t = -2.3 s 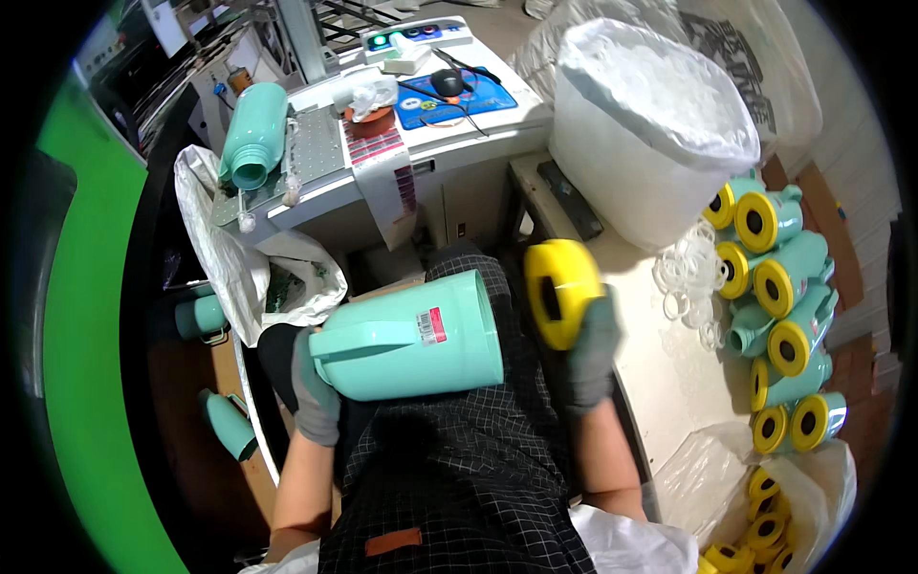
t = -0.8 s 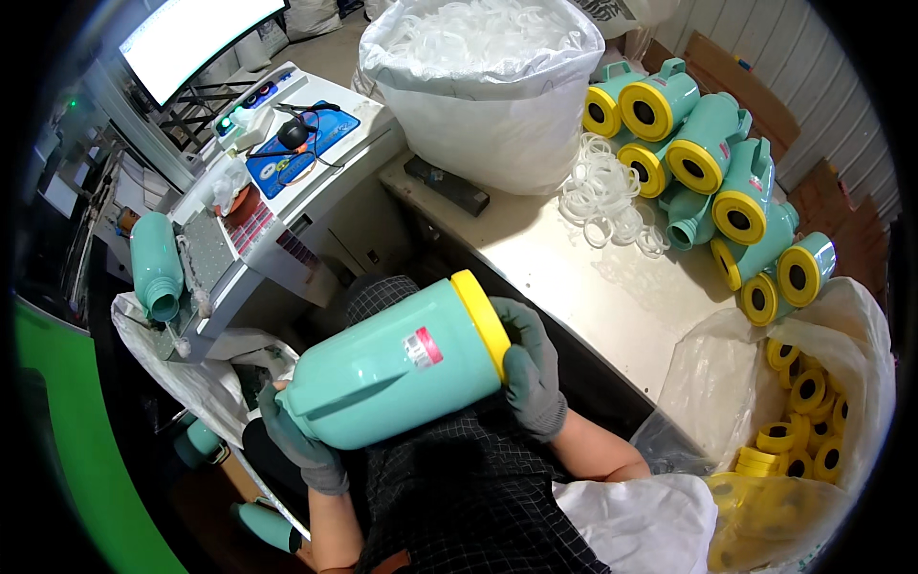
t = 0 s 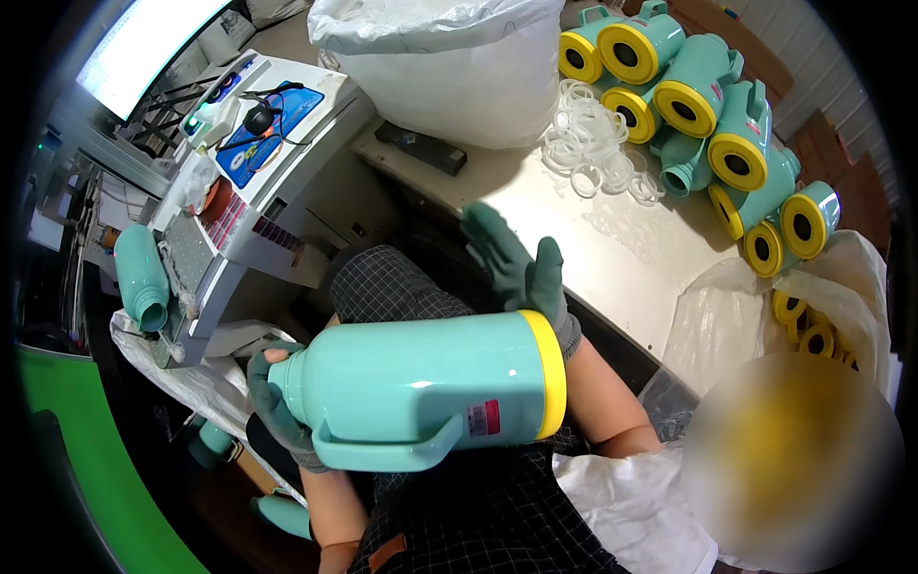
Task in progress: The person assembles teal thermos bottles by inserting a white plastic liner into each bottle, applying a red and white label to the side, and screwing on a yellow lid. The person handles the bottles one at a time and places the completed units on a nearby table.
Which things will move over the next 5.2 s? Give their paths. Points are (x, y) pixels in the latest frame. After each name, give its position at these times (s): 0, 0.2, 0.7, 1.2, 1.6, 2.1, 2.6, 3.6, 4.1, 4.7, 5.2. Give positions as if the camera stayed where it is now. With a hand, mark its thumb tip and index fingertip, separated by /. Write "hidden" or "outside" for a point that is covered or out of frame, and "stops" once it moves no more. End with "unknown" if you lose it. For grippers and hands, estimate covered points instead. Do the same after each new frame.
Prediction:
teal thermos bottle: (416, 385) (399, 351) (644, 0) outside hidden hidden hidden hidden hidden hidden outside
yellow lid: (545, 373) (511, 314) (603, 74) (616, 24) hidden hidden hidden (602, 25) stops
teal thermos bottle: (214, 442) (214, 442) (214, 442) (214, 442) (214, 442) (214, 442) (213, 441) (295, 404) (303, 415) (280, 447) (226, 415)
teal plastic scrap piece: hidden hidden hidden hidden hidden hidden hidden (383, 389) (332, 370) (268, 340) hidden
left hand: (261, 378)/(285, 354) (289, 383)/(278, 351) (403, 362)/(370, 310) (338, 373)/(336, 368) (255, 406)/(253, 403) (254, 451)/(267, 455) (232, 441)/(237, 448) (368, 402)/(321, 392) (407, 398)/(364, 337) (371, 457)/(315, 399) (331, 451)/(289, 392)
right hand: (518, 261)/(488, 212) (519, 303)/(519, 259) (660, 66)/(636, 43) (614, 24)/(602, 23) (452, 192)/(458, 167) (392, 276)/(388, 247) (402, 280)/(400, 247) (416, 359)/(409, 340) (410, 386)/(412, 380) (269, 363)/(243, 318) (367, 319)/(365, 312)

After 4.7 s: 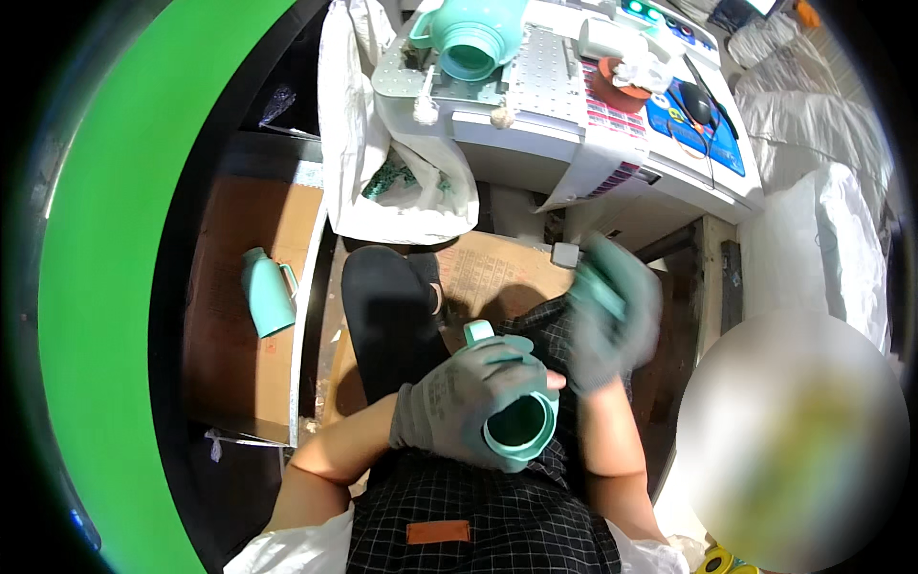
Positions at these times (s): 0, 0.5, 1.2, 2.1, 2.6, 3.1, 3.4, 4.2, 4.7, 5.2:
teal thermos bottle: (505, 395) (675, 420) (668, 428) (653, 478) (678, 431) (648, 438) (644, 444) (698, 374) (683, 369) (659, 378)
strip of red and white labels: (602, 155) (602, 155) (602, 155) (602, 155) (602, 155) (602, 155) (602, 155) (602, 155) (626, 212) (619, 202)
left hand: (521, 455)/(561, 378) (498, 414)/(535, 332) (539, 401)/(587, 312) (552, 371)/(545, 345) (560, 351)/(575, 332) (545, 361)/(557, 352) (549, 361)/(560, 352) (578, 182)/(558, 177) (603, 296)/(603, 250) (599, 276)/(596, 261)
right hand: (566, 298)/(603, 240) (612, 343)/(615, 336) (694, 401)/(695, 398) (523, 396)/(548, 363) (532, 385)/(553, 374) (527, 410)/(547, 395) (520, 412)/(545, 400) (703, 469)/(692, 430) (655, 447)/(689, 427) (614, 448)/(667, 436)

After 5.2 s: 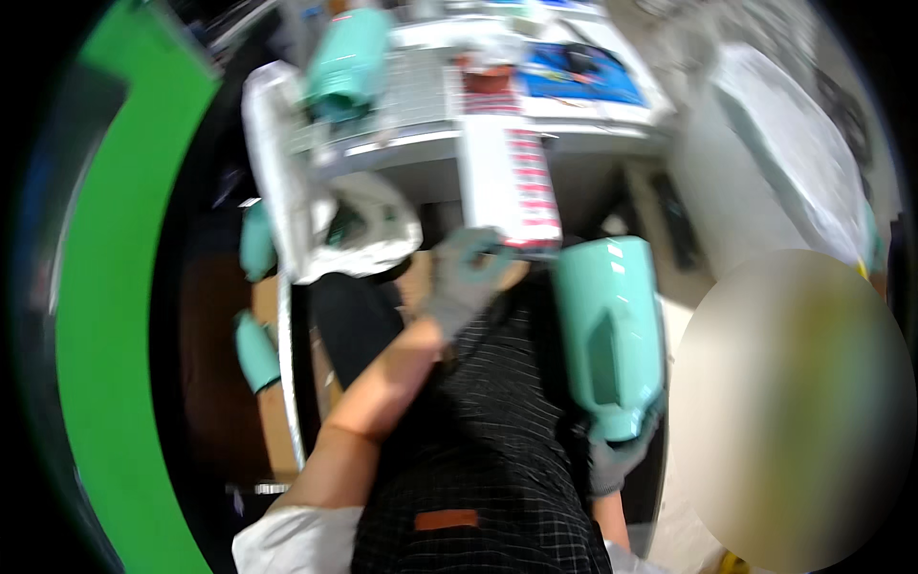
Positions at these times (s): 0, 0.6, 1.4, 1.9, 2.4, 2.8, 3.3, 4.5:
teal thermos bottle: (349, 60) (349, 60) (349, 60) (349, 60) (349, 60) (349, 60) (344, 63) (373, 362)
teal thermos bottle: (611, 336) (625, 333) (623, 333) (608, 338) (589, 339) (582, 338) (624, 236) (302, 64)
strip of red and white labels: (508, 179) (524, 180) (505, 213) (498, 144) stops
small red and white label: hidden hidden (512, 294) (554, 304) (548, 314) (555, 302) (633, 173) hidden
left hand: (509, 255)/(502, 242) (527, 254)/(527, 240) (496, 296)/(495, 284) (536, 308)/(542, 308) (540, 328)/(535, 319) (479, 318)/(464, 300) (350, 115)/(372, 86) (368, 359)/(355, 305)
right hand: (593, 423)/(654, 394) (620, 419)/(667, 404) (617, 429)/(653, 411) (582, 429)/(643, 391) (555, 433)/(632, 396) (564, 431)/(638, 388) (636, 347)/(700, 309) (364, 176)/(344, 130)

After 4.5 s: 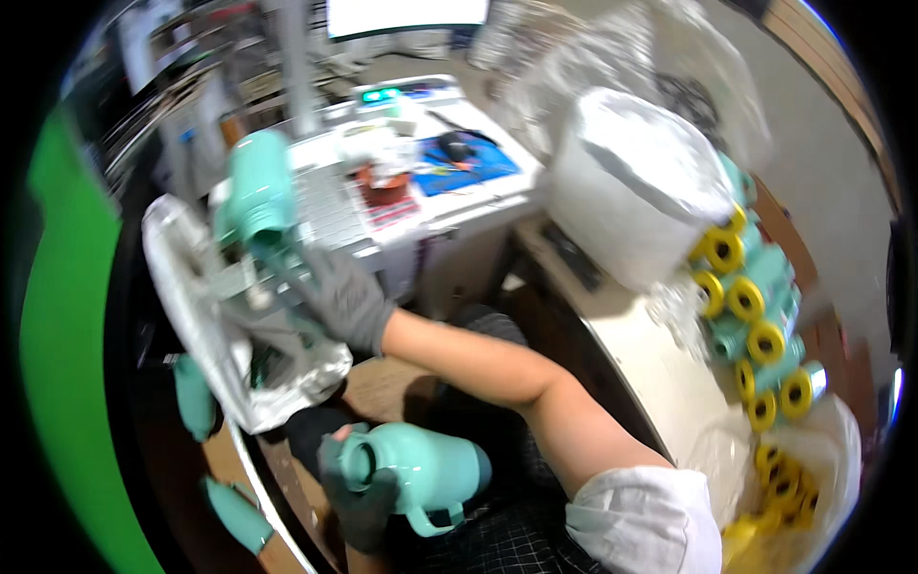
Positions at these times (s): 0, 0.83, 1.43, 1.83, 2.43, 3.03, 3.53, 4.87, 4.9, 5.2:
teal thermos bottle: (416, 471) (469, 440) (448, 432) (483, 435) (459, 435) (459, 432) (463, 436) (459, 420) (459, 418) (478, 428)
yellow lid: hidden hidden hidden hidden hidden hidden (737, 458) (583, 350) (580, 348) (576, 382)
clear plastic bag of yellow lids: (775, 485) (775, 485) (777, 501) (765, 521) (766, 513) (788, 489) (785, 453) hidden hidden hidden
left hand: (392, 476)/(347, 433) (417, 385)/(411, 363) (409, 367)/(405, 339) (438, 387)/(442, 352) (407, 366)/(413, 346) (422, 358)/(423, 341) (429, 367)/(423, 337) (352, 436)/(367, 426) (356, 437)/(370, 426) (393, 453)/(391, 436)
right hand: (304, 306)/(277, 261) (747, 467)/(766, 474) (723, 471)/(732, 463) (753, 527)/(755, 543) (620, 558)/(650, 538) (734, 493)/(738, 489) (677, 482)/(684, 476) (562, 379)/(567, 347) (562, 376)/(567, 340) (563, 426)/(558, 380)

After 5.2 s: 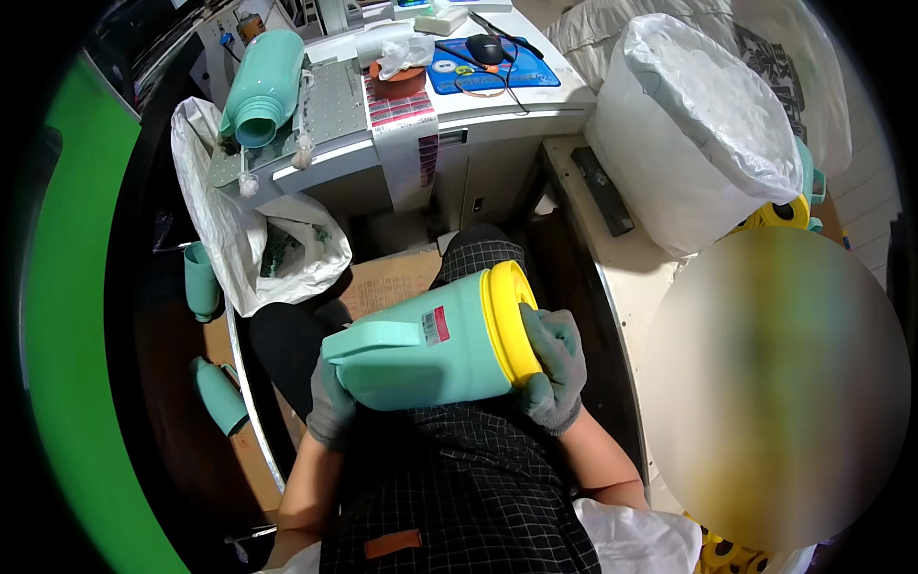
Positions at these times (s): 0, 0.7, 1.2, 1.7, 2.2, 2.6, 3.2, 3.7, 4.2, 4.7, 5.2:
teal thermos bottle: (416, 349) (422, 349) (422, 347) (553, 385) (615, 342) (856, 249) hidden hidden (834, 235) stops
yellow lid: (511, 324) (535, 337) (538, 347) (630, 353) (684, 348) (822, 255) (812, 250) stops
teal thermos bottle: hidden hidden hidden hidden hidden hidden (203, 411) (203, 411) (261, 290) (447, 406) (410, 405)
left hand: (347, 357)/(354, 338) (296, 337)/(315, 327) (317, 328)/(321, 303) (454, 428)/(487, 393) (562, 408)/(550, 321) (489, 359)/(495, 324) (289, 362)/(260, 361) (211, 383)/(208, 389) (290, 424)/(260, 400) (443, 446)/(474, 367) (472, 439)/(476, 358)
right hand: (513, 373)/(520, 315) (572, 367)/(536, 317) (647, 337)/(636, 275) (623, 344)/(595, 338) (694, 352)/(675, 324) (841, 282)/(844, 253) (618, 283)/(612, 261) (387, 372)/(382, 356) (380, 329)/(384, 273) (455, 455)/(442, 362) (510, 425)/(485, 398)

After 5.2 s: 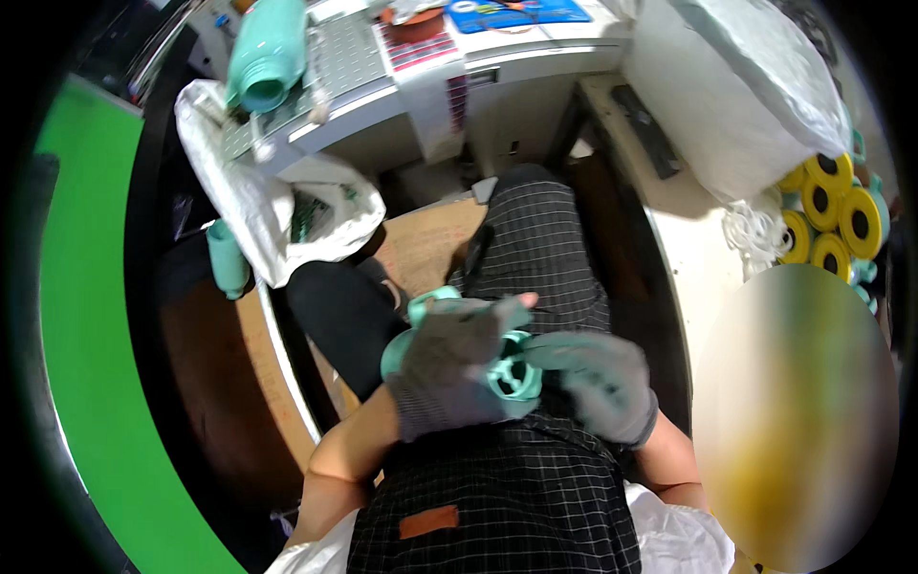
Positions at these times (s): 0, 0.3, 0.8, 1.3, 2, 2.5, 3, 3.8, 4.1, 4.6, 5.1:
teal thermos bottle: (462, 359) (429, 368) (410, 380) (404, 374) (449, 351) (443, 343) (432, 355) (430, 369) (435, 374) (467, 319) (470, 320)
white plastic liner ring: hidden hidden hidden hidden (756, 229) (495, 280) (444, 366) (442, 366) (456, 371) hidden hidden
teal plastic scrap piece: (509, 370) (534, 344) (587, 281) hidden hidden hidden hidden hidden hidden hidden hidden
left hand: (526, 395)/(534, 305) (533, 406)/(529, 300) (493, 416)/(472, 332) (442, 416)/(420, 333) (468, 374)/(462, 298) (486, 370)/(505, 308) (463, 382)/(438, 355) (432, 327)/(421, 315) (444, 334)/(440, 324) (458, 153)/(422, 141) (408, 127)/(414, 111)
right hand: (568, 380)/(544, 350) (529, 395)/(524, 375) (548, 284)/(566, 231) (488, 267)/(491, 264) (733, 225)/(737, 225) (503, 348)/(501, 321) (461, 404)/(453, 350) (442, 385)/(458, 357) (454, 391)/(477, 364) (519, 339)/(526, 298) (464, 94)/(477, 85)

